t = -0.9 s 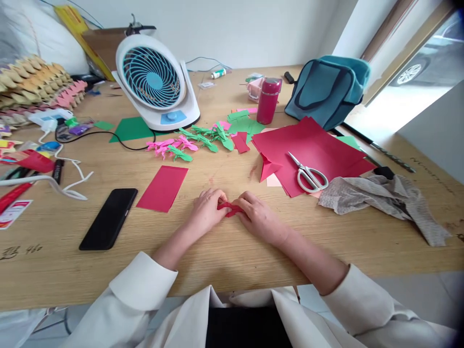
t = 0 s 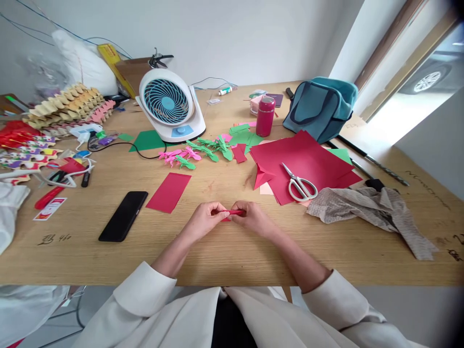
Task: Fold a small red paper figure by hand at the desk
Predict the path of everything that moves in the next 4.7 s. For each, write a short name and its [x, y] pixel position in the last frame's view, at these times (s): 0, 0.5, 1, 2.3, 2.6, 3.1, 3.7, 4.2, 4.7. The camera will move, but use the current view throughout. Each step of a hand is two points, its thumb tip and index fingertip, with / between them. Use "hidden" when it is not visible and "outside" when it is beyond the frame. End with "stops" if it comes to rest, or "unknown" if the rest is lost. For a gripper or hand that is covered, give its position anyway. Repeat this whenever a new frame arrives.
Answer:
left hand: [230, 213]/[227, 217] [231, 204]/[228, 213] [234, 209]/[228, 219] [226, 220]/[220, 221] [224, 220]/[219, 221] [229, 224]/[223, 223] [227, 219]/[224, 225] [223, 211]/[216, 222] [224, 217]/[223, 211]
right hand: [231, 217]/[231, 219] [232, 208]/[235, 215] [235, 206]/[239, 215] [220, 214]/[232, 221] [221, 216]/[232, 222] [223, 224]/[230, 220] [224, 218]/[229, 223] [228, 212]/[234, 222] [232, 206]/[238, 218]

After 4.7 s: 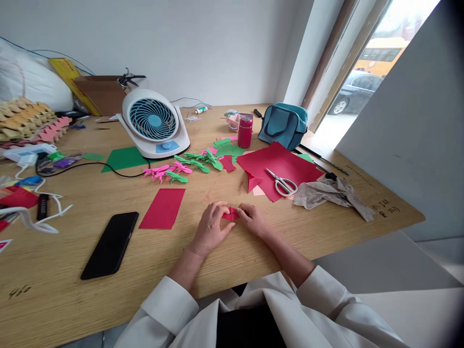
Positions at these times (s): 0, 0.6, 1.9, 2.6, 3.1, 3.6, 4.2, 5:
small red folded paper figure: [231, 214] [236, 221] [232, 224] stops
left hand: [231, 220]/[230, 214] [230, 222]/[232, 225] [231, 230]/[234, 231] [231, 232]/[232, 235] [231, 230]/[232, 235] [229, 230]/[229, 237] stops
right hand: [236, 209]/[242, 219] [243, 216]/[241, 217] [235, 228]/[237, 231] [235, 230]/[238, 234] [236, 228]/[238, 233] [238, 228]/[238, 232] [242, 227]/[243, 231] [244, 231]/[233, 228]

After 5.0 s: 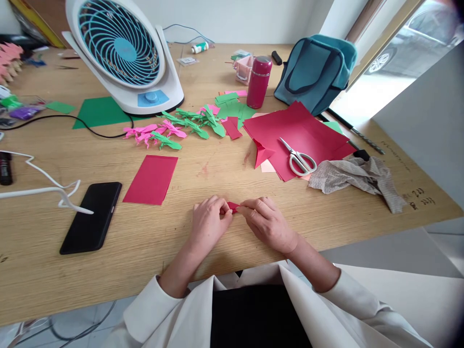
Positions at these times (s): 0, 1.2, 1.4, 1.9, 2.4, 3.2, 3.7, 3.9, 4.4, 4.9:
left hand: [227, 211]/[225, 216] [228, 209]/[225, 215] [228, 210]/[225, 215] [229, 211]/[226, 215] [229, 210]/[227, 214] [225, 211]/[223, 215] [209, 225]/[225, 216] [218, 222]/[226, 216] [220, 212]/[221, 215] [217, 224]/[228, 211]
right hand: [247, 216]/[233, 212] [249, 221]/[239, 216] [250, 223]/[238, 217] [255, 221]/[244, 216] [245, 221]/[231, 216] [239, 226]/[231, 219] stops

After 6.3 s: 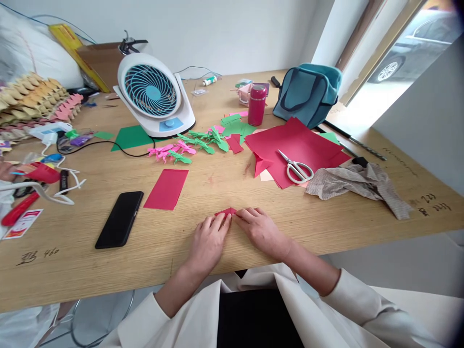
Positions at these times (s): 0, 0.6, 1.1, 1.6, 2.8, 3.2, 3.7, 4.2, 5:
small red folded paper figure: [228, 211] [228, 211] [229, 210] [230, 211] [233, 202] [229, 198] [229, 203] [231, 205] [226, 208]
left hand: [220, 230]/[231, 216] [223, 230]/[231, 216] [223, 227]/[234, 218] [220, 232]/[231, 217] [238, 198]/[234, 200] [233, 194]/[229, 197] [230, 194]/[230, 200] [230, 199]/[228, 201] [226, 204]/[229, 204]
right hand: [241, 227]/[233, 219] [243, 229]/[235, 222] [242, 227]/[234, 220] [250, 227]/[240, 218] [239, 206]/[238, 207] [232, 198]/[236, 201] [229, 201]/[236, 205] [232, 202]/[236, 205] [231, 212]/[229, 211]

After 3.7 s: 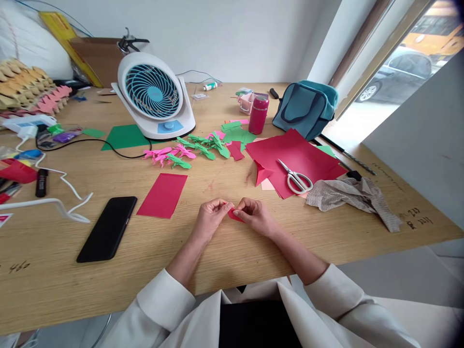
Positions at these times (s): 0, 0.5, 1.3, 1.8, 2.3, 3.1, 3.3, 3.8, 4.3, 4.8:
small red folded paper figure: [233, 213] [234, 215] [228, 218] [228, 223] [226, 223] [226, 228] [225, 228] [224, 228] stops
left hand: [234, 204]/[233, 209] [233, 209]/[230, 211] [228, 214]/[231, 214] [224, 220]/[232, 221] [223, 232]/[230, 226] [225, 231]/[227, 233] [223, 232]/[225, 234] [219, 231]/[222, 234] [215, 231]/[219, 234] [213, 231]/[217, 234]
right hand: [233, 211]/[239, 215] [235, 212]/[238, 215] [233, 223]/[231, 221] [232, 227]/[232, 228] [232, 228]/[230, 229] [230, 234]/[230, 235] [228, 232]/[230, 235] [229, 230]/[230, 236] [231, 228]/[231, 233] [229, 228]/[231, 230]

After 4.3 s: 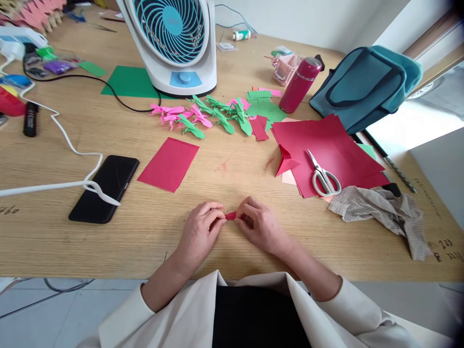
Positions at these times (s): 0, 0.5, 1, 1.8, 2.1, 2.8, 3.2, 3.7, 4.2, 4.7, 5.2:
small red folded paper figure: [231, 216] [229, 216] [228, 216] [230, 216] [231, 215] [236, 215] [240, 214] stops
left hand: [222, 217]/[226, 221] [220, 217]/[223, 221] [219, 217]/[220, 221] [220, 234]/[232, 218] [227, 235]/[230, 218] [231, 236]/[235, 216] [232, 235]/[236, 216] [233, 237]/[238, 216] [233, 235]/[239, 218] [236, 239]/[239, 216] [238, 239]/[240, 217]
right hand: [240, 218]/[239, 223] [238, 217]/[241, 221] [238, 216]/[237, 219] [239, 215]/[237, 218] [240, 215]/[238, 218] [245, 217]/[237, 217] [250, 218]/[242, 217] [251, 217]/[245, 219] [256, 217]/[246, 220] [253, 234]/[236, 222] [251, 234]/[238, 222]

